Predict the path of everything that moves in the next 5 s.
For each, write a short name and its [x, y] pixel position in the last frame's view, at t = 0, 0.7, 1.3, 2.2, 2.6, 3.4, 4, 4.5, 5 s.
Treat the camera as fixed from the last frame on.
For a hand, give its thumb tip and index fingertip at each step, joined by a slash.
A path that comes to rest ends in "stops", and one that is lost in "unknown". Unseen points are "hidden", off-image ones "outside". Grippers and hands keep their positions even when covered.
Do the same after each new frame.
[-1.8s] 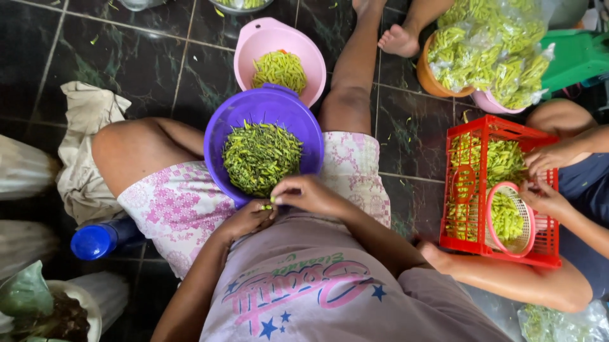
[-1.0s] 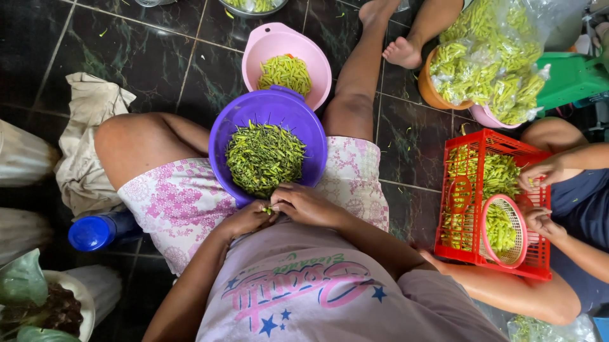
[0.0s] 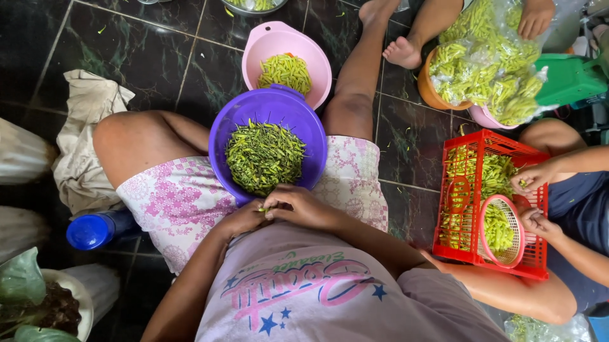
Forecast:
small green chili pepper: hidden hidden hidden hidden hidden [283, 168] [259, 207] [261, 210] [265, 209]
left hand: [271, 220]/[271, 223] [276, 218]/[279, 213] [276, 215]/[277, 226] [274, 214]/[276, 222] [272, 213]/[275, 222] [272, 214]/[275, 223] [272, 214]/[269, 223] stops
right hand: [266, 216]/[267, 208] [264, 211]/[262, 204] [309, 98]/[315, 70] [263, 163]/[255, 159] [279, 165]/[264, 157] [286, 174]/[283, 167] [260, 202]/[258, 197] [258, 211]/[260, 208] [252, 175]/[248, 167]

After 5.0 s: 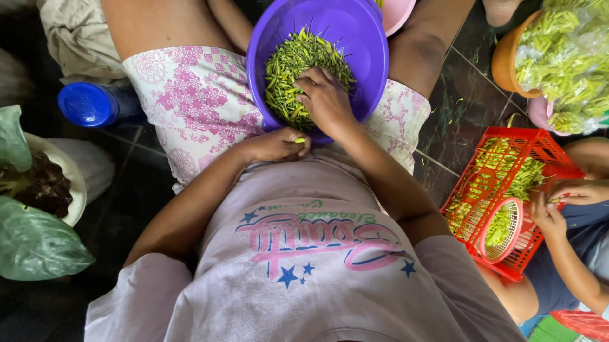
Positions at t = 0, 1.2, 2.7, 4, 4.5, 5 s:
right hand: [300, 97]/[297, 85] [317, 141]/[324, 140] [413, 35]/[417, 11] [313, 132]/[313, 127] [304, 133]/[307, 131] [311, 133]/[314, 135]

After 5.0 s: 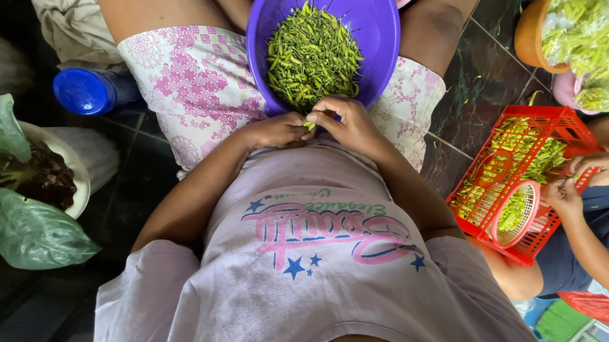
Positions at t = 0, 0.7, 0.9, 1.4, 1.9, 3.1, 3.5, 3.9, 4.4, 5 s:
small green chili pepper: [310, 125] [308, 125] [308, 126] [308, 119] [306, 123] [305, 129] [306, 128] [358, 56] hidden hidden
left hand: [307, 131]/[302, 142] [309, 130]/[299, 140] [308, 132]/[299, 141] [310, 130]/[306, 140] [309, 135]/[316, 137] [308, 134]/[302, 142] [310, 139]/[302, 148] [307, 138]/[304, 147] [306, 139]/[303, 145] [309, 135]/[310, 143]
right hand: [309, 116]/[312, 119] [315, 124]/[313, 119] [316, 125]/[314, 120] [318, 117]/[318, 114] [313, 118]/[315, 116] [331, 100]/[325, 93] [309, 130]/[304, 121] [365, 69]/[360, 56] [298, 66]/[290, 55] [306, 124]/[305, 118]

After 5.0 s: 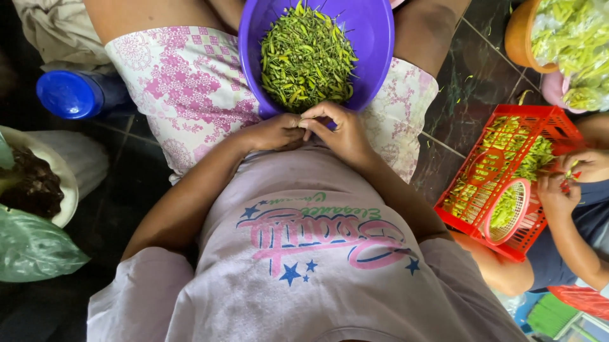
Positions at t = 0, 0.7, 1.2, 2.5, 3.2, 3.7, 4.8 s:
right hand: [302, 124]/[301, 117] [307, 130]/[310, 127] [307, 128]/[309, 130] [276, 90]/[280, 85] [324, 120]/[317, 114] [317, 126]/[309, 122] [278, 83]/[275, 78]

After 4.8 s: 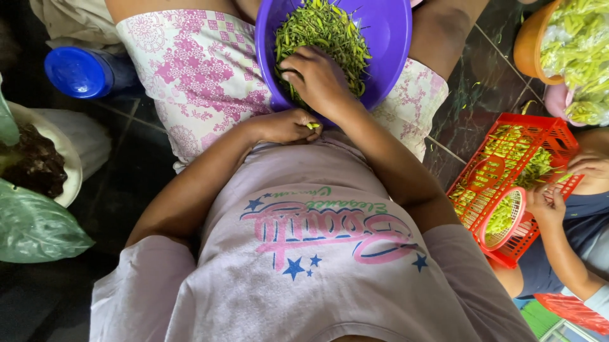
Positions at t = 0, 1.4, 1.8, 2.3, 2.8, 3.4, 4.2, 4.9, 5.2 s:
small green chili pepper: hidden hidden hidden hidden [330, 100] [328, 122] [322, 123] hidden hidden
right hand: [288, 74]/[285, 69] [318, 122]/[314, 122] [319, 126]/[320, 124] [328, 85]/[322, 83] [331, 98]/[325, 91] [336, 113]/[331, 104] [318, 124]/[312, 122] [327, 51]/[320, 42] [344, 75]/[342, 67]

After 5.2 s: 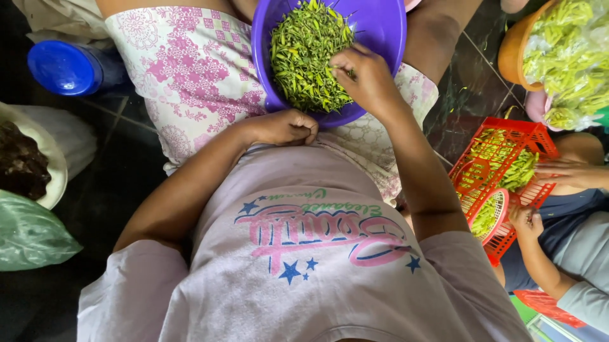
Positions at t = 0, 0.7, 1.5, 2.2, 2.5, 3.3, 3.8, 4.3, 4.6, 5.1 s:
small green chili pepper: hidden hidden hidden [305, 94] [331, 87] hidden hidden hidden hidden hidden
small green chili pepper: hidden hidden hidden hidden hidden hidden hidden hidden [315, 78] [309, 121]
right hand: [337, 74]/[335, 66] [312, 133]/[313, 130] [321, 94]/[325, 87] [315, 101]/[313, 91] [339, 95]/[338, 86] [315, 126]/[319, 127] [335, 86]/[325, 77] [295, 75]/[294, 70] [317, 87]/[322, 75] [314, 121]/[318, 124]

